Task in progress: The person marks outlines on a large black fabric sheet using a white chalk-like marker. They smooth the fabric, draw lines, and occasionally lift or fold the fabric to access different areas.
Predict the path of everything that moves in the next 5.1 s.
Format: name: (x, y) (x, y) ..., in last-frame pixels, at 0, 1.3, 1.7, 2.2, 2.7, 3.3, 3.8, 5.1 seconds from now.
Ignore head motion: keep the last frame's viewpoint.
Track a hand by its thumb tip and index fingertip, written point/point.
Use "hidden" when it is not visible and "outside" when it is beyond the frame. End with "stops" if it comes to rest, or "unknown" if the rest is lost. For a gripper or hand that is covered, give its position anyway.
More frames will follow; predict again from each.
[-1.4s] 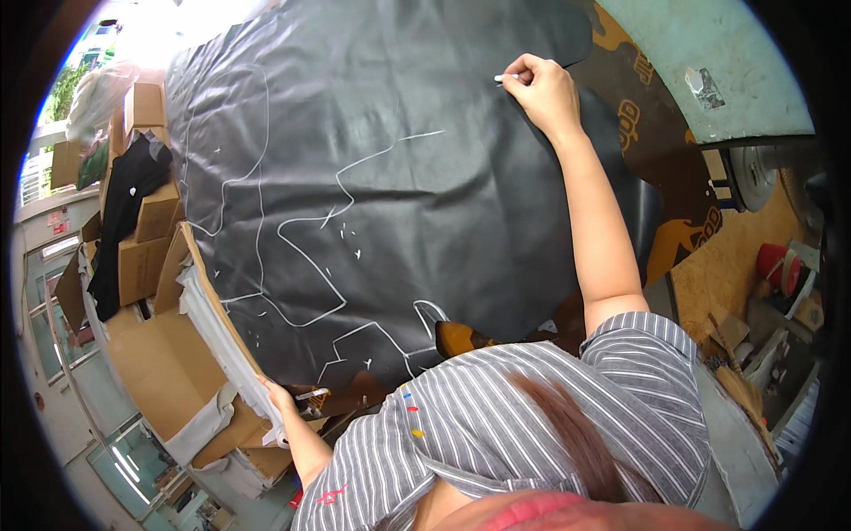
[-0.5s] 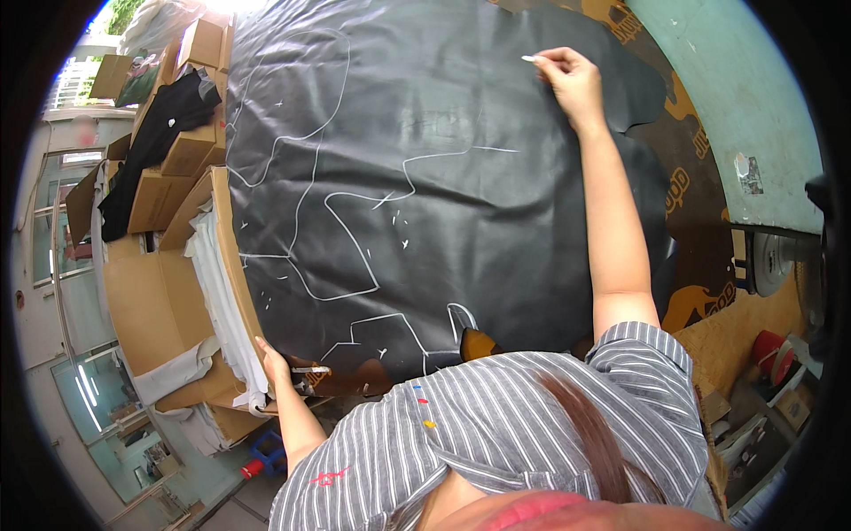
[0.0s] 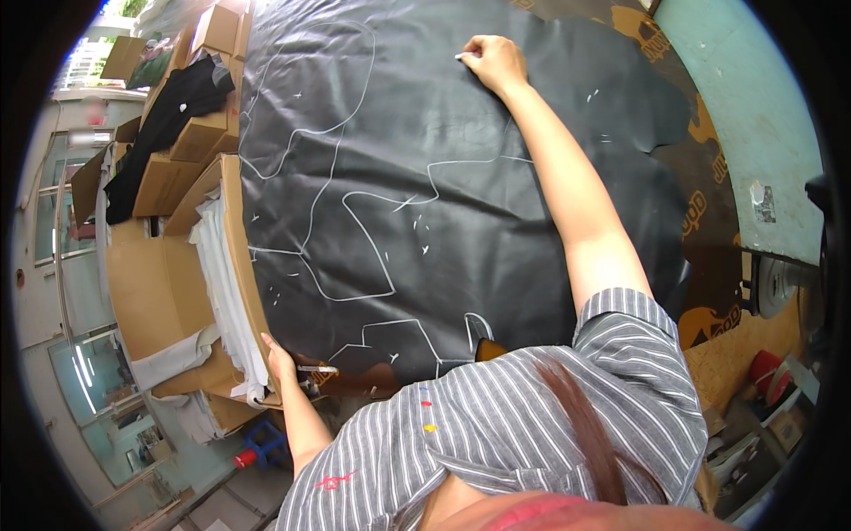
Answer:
white chalk stick: (460, 56) (480, 71) (469, 88) (533, 128) (599, 181) (588, 187) (525, 242) (584, 241)
left hand: (261, 332)/(278, 345) (260, 334)/(278, 346) (261, 334)/(279, 346) (260, 333)/(277, 346) (257, 326)/(268, 340) (258, 324)/(264, 337) (257, 323)/(269, 334) (263, 316)/(257, 320)
right hand: (462, 56)/(468, 53) (488, 70)/(491, 68) (475, 84)/(480, 78) (581, 50)/(577, 49) (606, 186)/(606, 183) (594, 193)/(592, 191) (528, 248)/(535, 237) (588, 249)/(590, 244)

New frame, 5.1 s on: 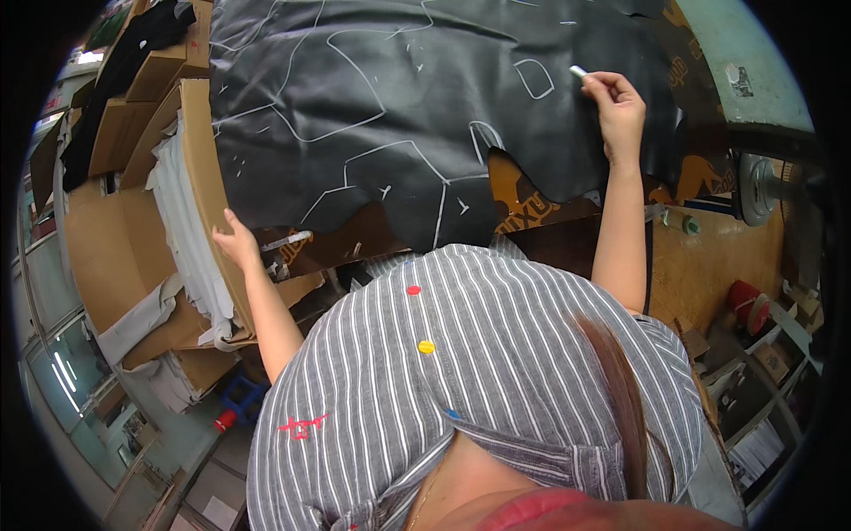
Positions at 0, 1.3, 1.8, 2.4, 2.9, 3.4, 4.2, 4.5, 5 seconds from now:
white chalk stick: (580, 73) (478, 107) (432, 134) (504, 147) (465, 143) (526, 18) (590, 11) (613, 62) (636, 69)
left hand: (225, 207)/(218, 220) (434, 172)/(425, 134) (436, 173)/(397, 113) (435, 173)/(402, 116) (430, 174)/(402, 121) (426, 175)/(402, 125) (423, 180)/(400, 131) (421, 178)/(400, 128) (414, 172)/(411, 133)
right hand: (584, 78)/(585, 78) (477, 105)/(489, 104) (434, 138)/(441, 131) (504, 151)/(513, 151) (465, 144)/(474, 144) (531, 21)/(533, 19) (598, 14)/(593, 12) (616, 63)/(614, 58) (638, 67)/(641, 74)

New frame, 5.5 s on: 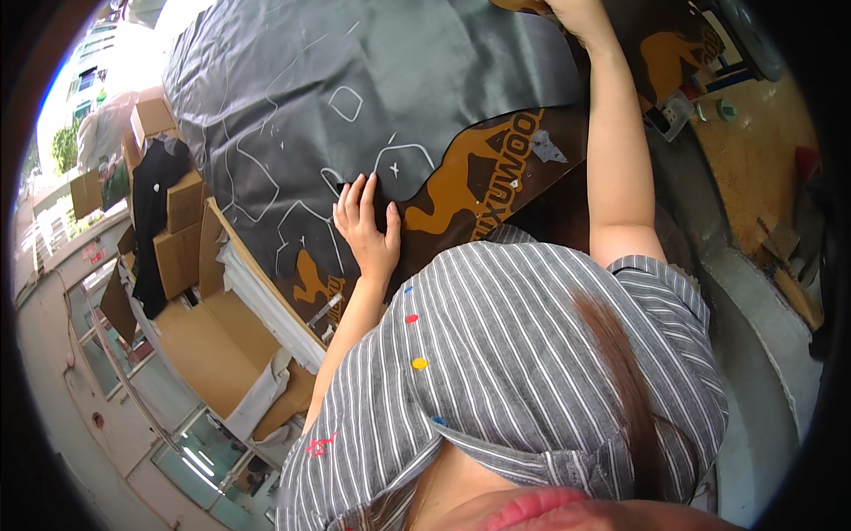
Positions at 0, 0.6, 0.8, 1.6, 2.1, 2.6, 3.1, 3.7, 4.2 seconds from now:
large black leather-like fabric sheet: (326, 86) (333, 111) (343, 102) (352, 141) (358, 157) stops
white chalk stick: (512, 4) (503, 20) outside (488, 143) (437, 61) (424, 72) (395, 51) (358, 32) (293, 96)
left hand: (393, 205)/(372, 176) (292, 273)/(298, 270) (289, 238)/(303, 236) (460, 208)/(430, 159) (448, 234)/(441, 208) (475, 196)/(455, 156) (482, 202)/(461, 158) stops
right hand: outside (506, 9)/(510, 16) outside (492, 124)/(489, 129) (437, 63)/(438, 59) (419, 78)/(423, 71) (391, 57)/(395, 51) (353, 35)/(359, 29) (291, 94)/(292, 88)

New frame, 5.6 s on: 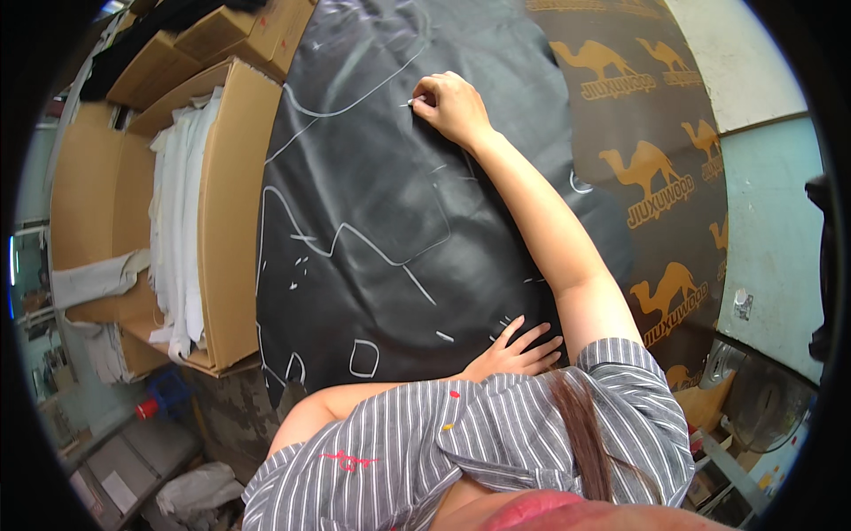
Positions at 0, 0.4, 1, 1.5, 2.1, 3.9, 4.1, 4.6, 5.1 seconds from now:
white chalk stick: (414, 101) (529, 40) (500, 39) (526, 45) (491, 67) (459, 45) (445, 37) (592, 46) (565, 67)
left hand: (537, 374)/(556, 352) (534, 386)/(557, 354) (534, 387)/(556, 355) (533, 385)/(555, 358) (536, 385)/(557, 357) (557, 376)/(568, 359) (554, 372)/(564, 356) (546, 388)/(566, 355) (541, 385)/(560, 357)
right hand: (418, 98)/(419, 91) (529, 39)/(532, 40) (497, 39)/(501, 38) (530, 46)/(526, 46) (490, 68)/(491, 65) (458, 46)/(467, 45) (446, 35)/(455, 31) (594, 47)/(593, 49) (568, 66)/(570, 70)

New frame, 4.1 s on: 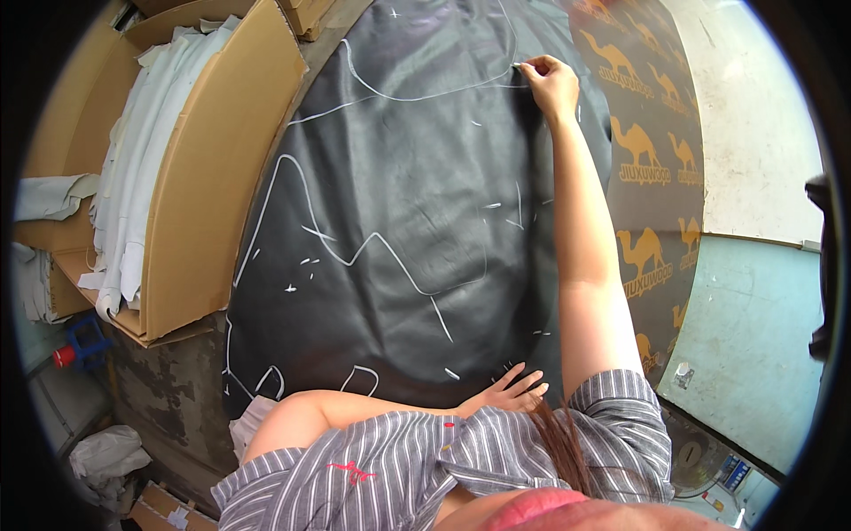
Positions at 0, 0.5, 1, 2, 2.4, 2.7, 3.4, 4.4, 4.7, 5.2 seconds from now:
white chalk stick: (519, 66) (642, 135) (609, 141) (583, 163) (608, 173) (595, 213) (618, 309) (631, 312) (555, 338) (590, 287)
left hand: (524, 410)/(537, 398) (517, 425)/(538, 397) (513, 421)/(534, 399) (514, 419)/(537, 400) (515, 419)/(535, 401) (512, 414)/(530, 396) stops
right hand: (523, 65)/(530, 65) (644, 136)/(642, 137) (613, 141)/(611, 144) (586, 163)/(586, 165) (610, 174)/(608, 173) (608, 214)/(605, 213) (620, 315)/(617, 308) (634, 319)/(628, 313) (558, 348)/(557, 335) (595, 296)/(587, 291)

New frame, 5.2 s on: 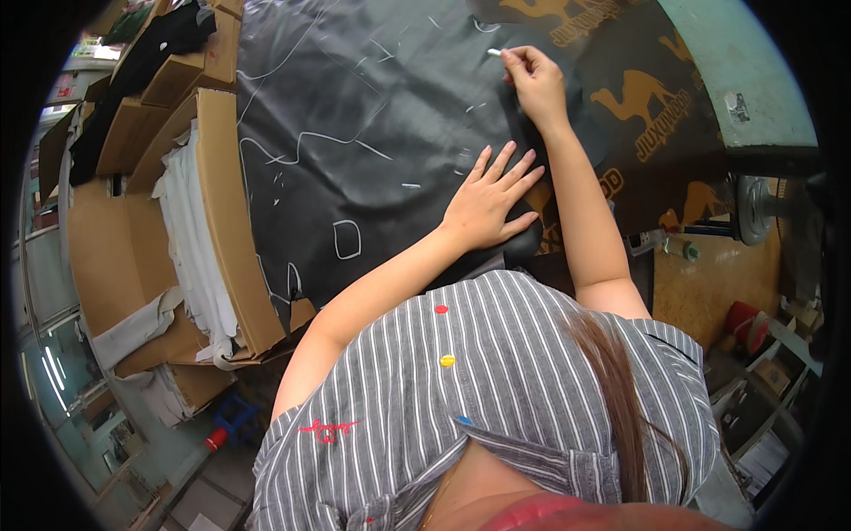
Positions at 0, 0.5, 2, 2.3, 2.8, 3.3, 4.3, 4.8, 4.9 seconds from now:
large black leather-like fabric sheet: (372, 113) (372, 113) (440, 138) (429, 131) (429, 131) (429, 131) (429, 131) (411, 120) (412, 122)
white chalk stick: (495, 52) (610, 102) (692, 304) (727, 261) (615, 61) (642, 105) outside stops
left hand: (535, 217)/(540, 169) (529, 217)/(536, 172) (364, 96)/(364, 85) (344, 104)/(336, 89) (297, 132)/(273, 126) (299, 140)/(276, 131) (299, 149)/(275, 138) (297, 147)/(274, 136) unknown
right hand: (503, 53)/(502, 59) (620, 103)/(610, 106) (693, 304)/(690, 308) (728, 270)/(724, 265) (617, 60)/(618, 62) (647, 106)/(650, 109) outside outside outside

